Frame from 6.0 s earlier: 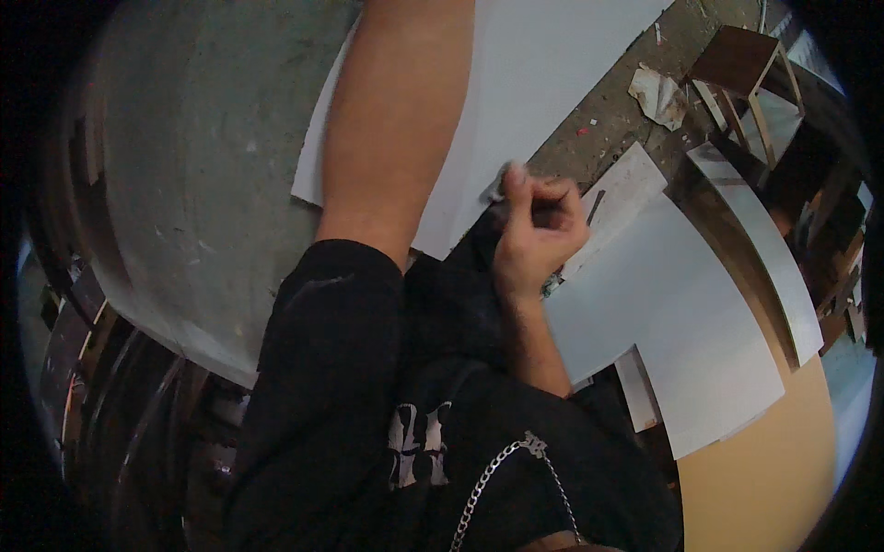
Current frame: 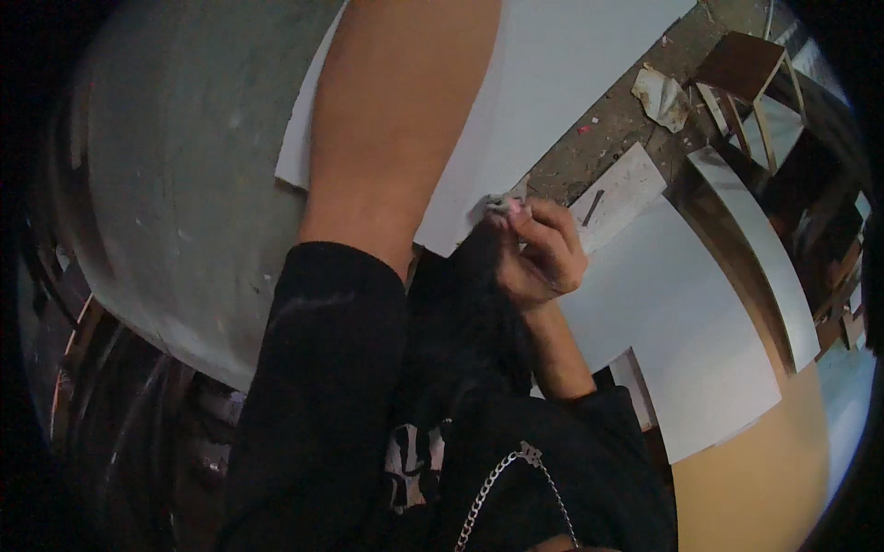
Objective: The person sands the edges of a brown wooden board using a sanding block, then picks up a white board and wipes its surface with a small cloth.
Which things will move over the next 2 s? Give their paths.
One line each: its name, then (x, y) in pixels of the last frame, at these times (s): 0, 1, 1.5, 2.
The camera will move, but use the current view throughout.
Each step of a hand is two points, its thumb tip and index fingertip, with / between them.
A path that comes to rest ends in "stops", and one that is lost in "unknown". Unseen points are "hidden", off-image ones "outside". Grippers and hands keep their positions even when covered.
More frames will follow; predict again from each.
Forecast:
small folded piece of sandpaper: (501, 206) (532, 163) (588, 122) (454, 251)
right hand: (488, 214)/(506, 208) (539, 155)/(542, 181) (594, 112)/(594, 149) (460, 248)/(463, 256)

